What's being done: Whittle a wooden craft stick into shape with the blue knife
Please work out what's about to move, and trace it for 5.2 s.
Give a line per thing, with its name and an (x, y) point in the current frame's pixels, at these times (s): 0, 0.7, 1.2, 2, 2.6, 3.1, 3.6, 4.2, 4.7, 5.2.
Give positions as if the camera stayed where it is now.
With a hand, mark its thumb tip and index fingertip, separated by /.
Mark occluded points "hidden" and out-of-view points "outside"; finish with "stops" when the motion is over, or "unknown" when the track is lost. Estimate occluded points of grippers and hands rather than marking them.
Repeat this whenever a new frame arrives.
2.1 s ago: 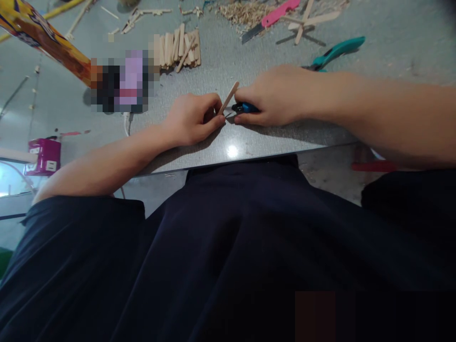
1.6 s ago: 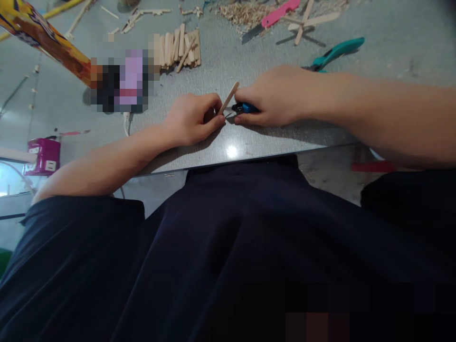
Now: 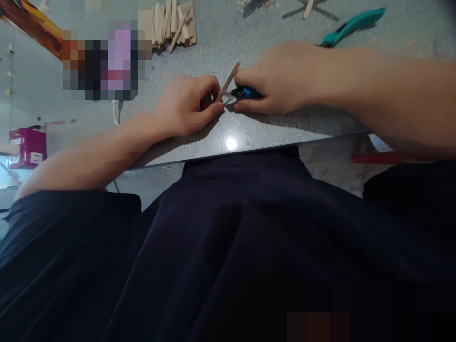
right hand: (232, 108)/(237, 104) (233, 108)/(228, 104) (232, 108)/(228, 102) (233, 108)/(231, 104) (232, 106)/(247, 93) (231, 107)/(242, 98) (232, 109)/(242, 97) (230, 109)/(239, 98) (230, 108)/(245, 97) (233, 108)/(232, 104)

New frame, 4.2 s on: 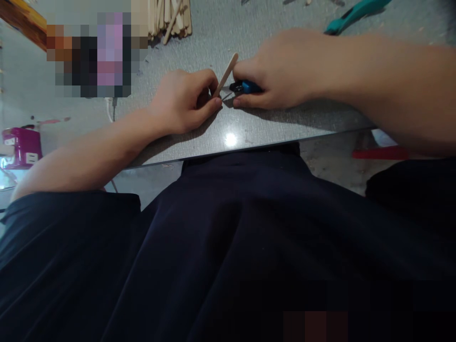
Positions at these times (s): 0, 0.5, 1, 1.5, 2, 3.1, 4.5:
right hand: (229, 104)/(238, 93) (229, 104)/(244, 92) (232, 104)/(231, 100) (232, 104)/(231, 99) (228, 103)/(237, 95) (233, 103)/(230, 99) (230, 103)/(253, 86)

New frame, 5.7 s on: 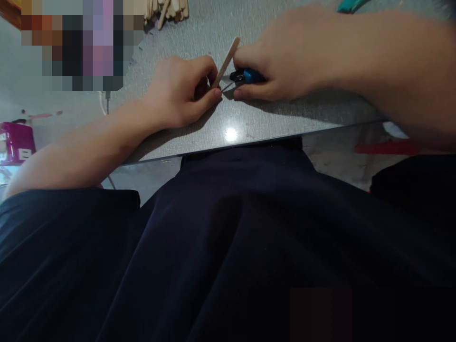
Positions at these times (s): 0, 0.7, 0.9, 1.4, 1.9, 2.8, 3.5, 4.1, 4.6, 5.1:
right hand: (228, 95)/(253, 74) (228, 95)/(254, 74) (227, 95)/(255, 75) (228, 94)/(253, 73) (228, 94)/(253, 74) (229, 96)/(253, 74) (227, 97)/(252, 78) (234, 94)/(238, 80) (230, 95)/(242, 87) (228, 96)/(240, 88)

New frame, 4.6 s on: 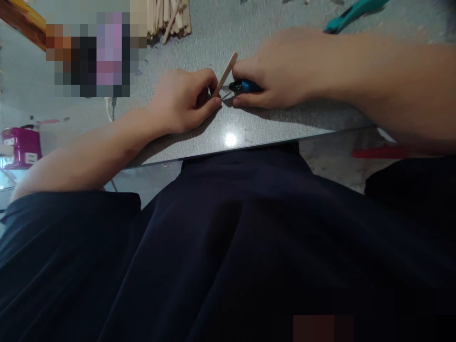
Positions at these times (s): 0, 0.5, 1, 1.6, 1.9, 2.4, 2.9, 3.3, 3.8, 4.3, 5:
right hand: (229, 103)/(241, 95) (228, 104)/(239, 96) (229, 103)/(239, 95) (229, 103)/(249, 86) (229, 103)/(250, 84) (227, 102)/(250, 84) (228, 102)/(251, 84) (227, 104)/(249, 85) (227, 104)/(249, 84) (232, 102)/(237, 91) (233, 102)/(236, 88)

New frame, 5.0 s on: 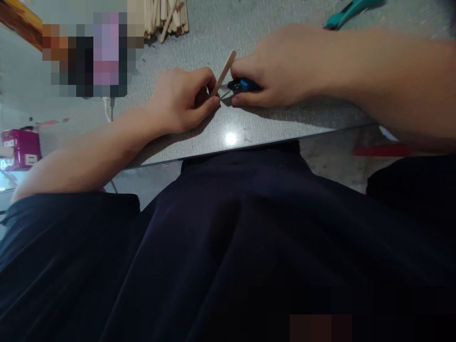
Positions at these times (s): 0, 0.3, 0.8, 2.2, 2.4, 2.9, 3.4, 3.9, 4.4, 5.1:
right hand: (232, 101)/(235, 87) (230, 102)/(240, 88) (228, 101)/(250, 82) (226, 101)/(252, 82) (226, 101)/(252, 80) (227, 100)/(252, 80) (227, 101)/(253, 81) (227, 100)/(252, 79) (228, 100)/(251, 81) (224, 101)/(255, 81)

